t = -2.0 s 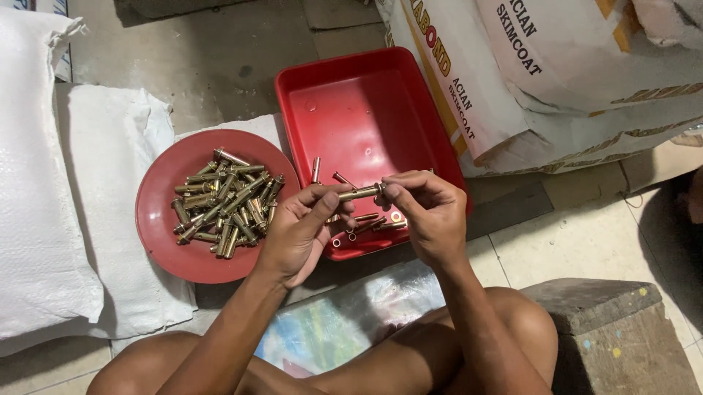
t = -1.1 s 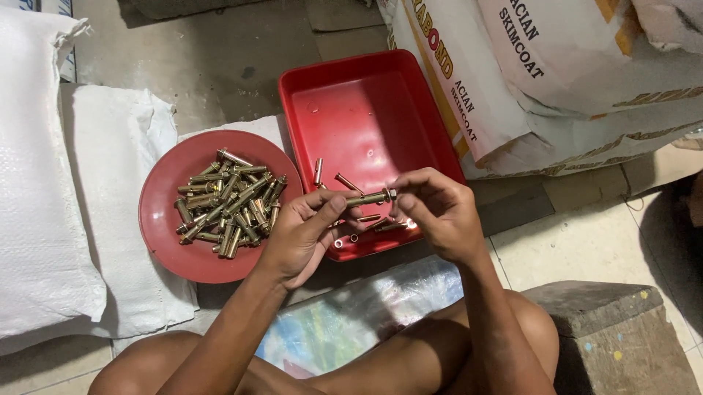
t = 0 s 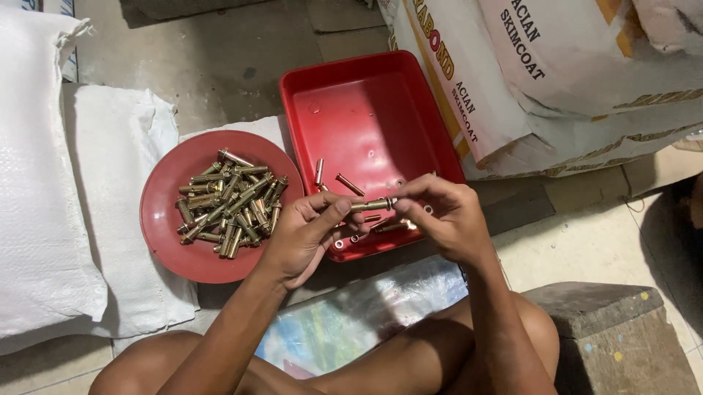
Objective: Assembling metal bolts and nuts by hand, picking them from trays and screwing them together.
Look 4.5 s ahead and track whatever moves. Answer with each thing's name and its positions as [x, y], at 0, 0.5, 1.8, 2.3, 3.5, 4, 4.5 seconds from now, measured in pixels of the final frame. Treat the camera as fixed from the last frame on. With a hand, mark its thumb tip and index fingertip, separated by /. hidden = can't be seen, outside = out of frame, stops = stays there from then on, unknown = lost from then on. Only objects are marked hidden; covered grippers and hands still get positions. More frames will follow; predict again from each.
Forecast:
left hand: [348, 201]/[362, 201] [347, 202]/[361, 202] [352, 206]/[364, 202] [359, 211]/[366, 237] unknown
right hand: [396, 199]/[397, 213] [401, 201]/[397, 192] [389, 210]/[383, 201] [384, 227]/[382, 213] [382, 203]/[377, 179] [407, 228]/[402, 219] [396, 228]/[391, 215]

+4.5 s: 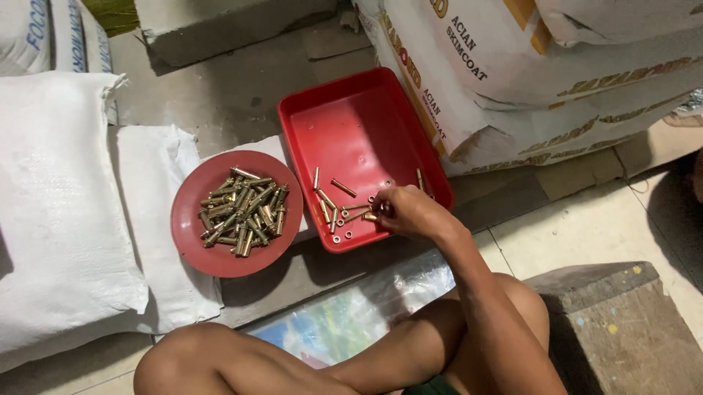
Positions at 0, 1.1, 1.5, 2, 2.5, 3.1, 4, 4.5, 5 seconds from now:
brass sleeve anchor bolt: [371, 216] [355, 187] [346, 185] [336, 181] [342, 201] stops
left hand: [322, 362]/[340, 321] [345, 207]/[346, 193] [326, 195]/[329, 189] [318, 185]/[326, 171] [340, 197]/[351, 208] [340, 210]/[348, 212] [334, 210]/[344, 196] stops
right hand: [380, 223]/[376, 212] [362, 181]/[360, 168] [366, 180]/[361, 176] [352, 189]/[356, 184] [331, 223]/[333, 175] [345, 218]/[341, 170] [373, 210]/[371, 199] [359, 192]/[358, 186] [352, 200]/[350, 186]

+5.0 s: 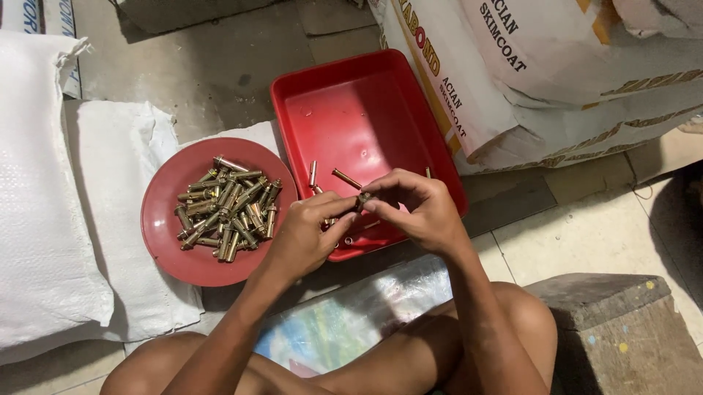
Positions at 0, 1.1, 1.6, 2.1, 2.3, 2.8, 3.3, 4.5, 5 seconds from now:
right hand: [370, 208]/[368, 192] [371, 206]/[370, 194] [372, 205]/[371, 195] [380, 209]/[376, 194] [377, 203]/[387, 205] [377, 209]/[379, 200] [384, 196]/[391, 208] [379, 216]/[376, 203] [382, 208]/[381, 201]

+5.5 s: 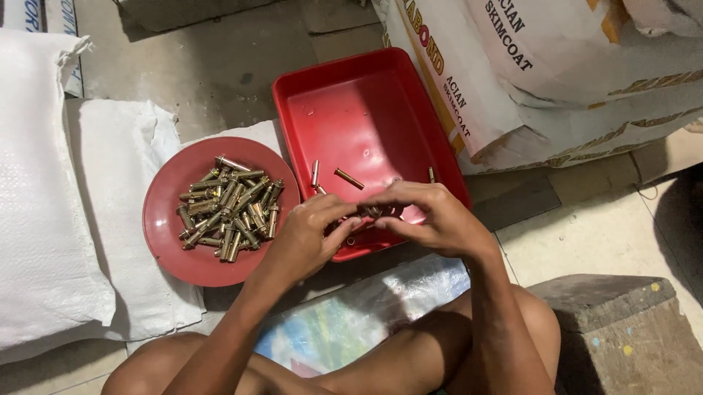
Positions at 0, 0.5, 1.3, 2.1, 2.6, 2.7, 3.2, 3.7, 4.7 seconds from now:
brass sleeve anchor bolt: [369, 210] [362, 200] [367, 210] [334, 205] hidden hidden hidden hidden hidden
thin threaded brass bolt: hidden hidden hidden hidden [360, 215] [361, 214] [378, 190] [391, 181] [381, 183]
brass anchor sleeve: hidden hidden hidden hidden [332, 202] [332, 202] [332, 202] [345, 196] [344, 193]
left hand: [353, 224]/[360, 212] [355, 213]/[361, 214] [345, 204]/[350, 238] [317, 211]/[321, 202] [234, 196]/[228, 178] [255, 188]/[247, 169] [324, 204]/[328, 191] [334, 201]/[334, 190] [331, 204]/[342, 183]
right hand: [377, 223]/[366, 203] [377, 209]/[373, 197] [382, 218]/[379, 203] [356, 209]/[350, 191] [366, 222]/[365, 212] [367, 218]/[367, 211] [385, 198]/[380, 189] [408, 185]/[394, 172] [401, 180]/[387, 172]

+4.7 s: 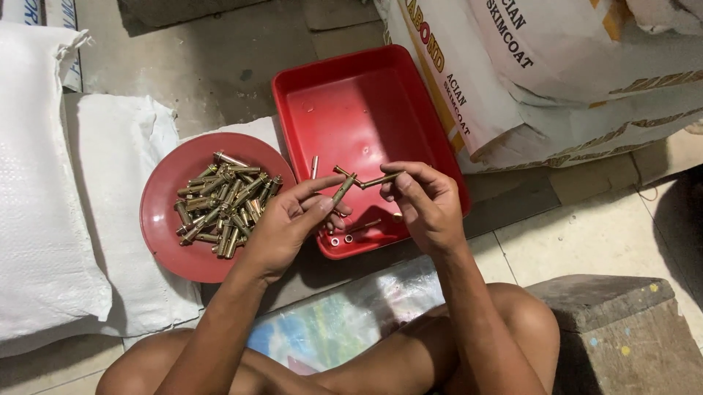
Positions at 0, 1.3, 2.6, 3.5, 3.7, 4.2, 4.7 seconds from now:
thin threaded brass bolt: [380, 180] [355, 196] [345, 213] [350, 208] [345, 206] [324, 197] [335, 199]
brass anchor sleeve: [343, 190] [349, 196] [344, 210] [350, 205] [346, 204] [324, 198] [335, 199]
left hand: [329, 201]/[341, 179] [334, 204]/[350, 187] [345, 210]/[359, 220] [349, 224]/[356, 232] [344, 222]/[350, 225] [320, 208]/[324, 198] [335, 220]/[340, 225]
right hand: [400, 178]/[386, 169] [371, 199]/[370, 190] [346, 235]/[340, 189] [355, 229]/[346, 206] [353, 227]/[345, 199] [394, 228]/[390, 216] [397, 226]/[386, 209]

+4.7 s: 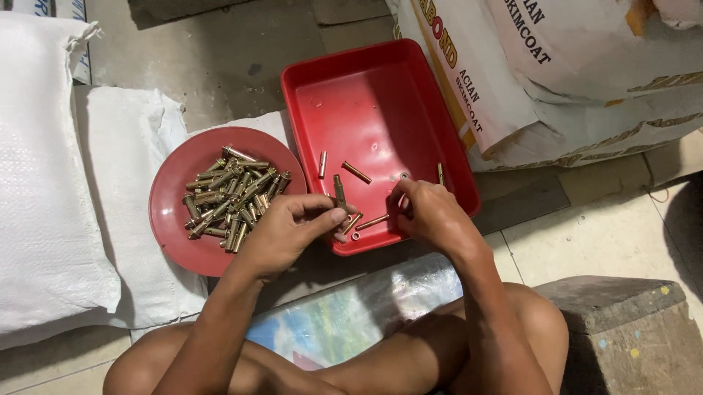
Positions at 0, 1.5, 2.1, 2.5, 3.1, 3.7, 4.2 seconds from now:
thin threaded brass bolt: [339, 194] [365, 209] [362, 212] [362, 213] [362, 209] [314, 181] [325, 189]
brass anchor sleeve: [339, 194] [363, 212] [360, 214] [361, 216] [361, 212] [311, 182] [322, 190]
flat metal washer: hidden [373, 200] [366, 205] [366, 207] [365, 200] [325, 176] [337, 186]
left hand: [339, 215]/[345, 220] [354, 229]/[362, 220] [353, 230]/[362, 219] [354, 229]/[362, 220] [355, 226]/[362, 225] [310, 195]/[313, 182] [317, 202]/[321, 191]
right hand: [402, 222]/[391, 204] [372, 206]/[375, 181] [366, 203]/[367, 193] [366, 204]/[364, 196] [365, 209]/[360, 191] [355, 225]/[355, 214] [358, 216]/[357, 205]

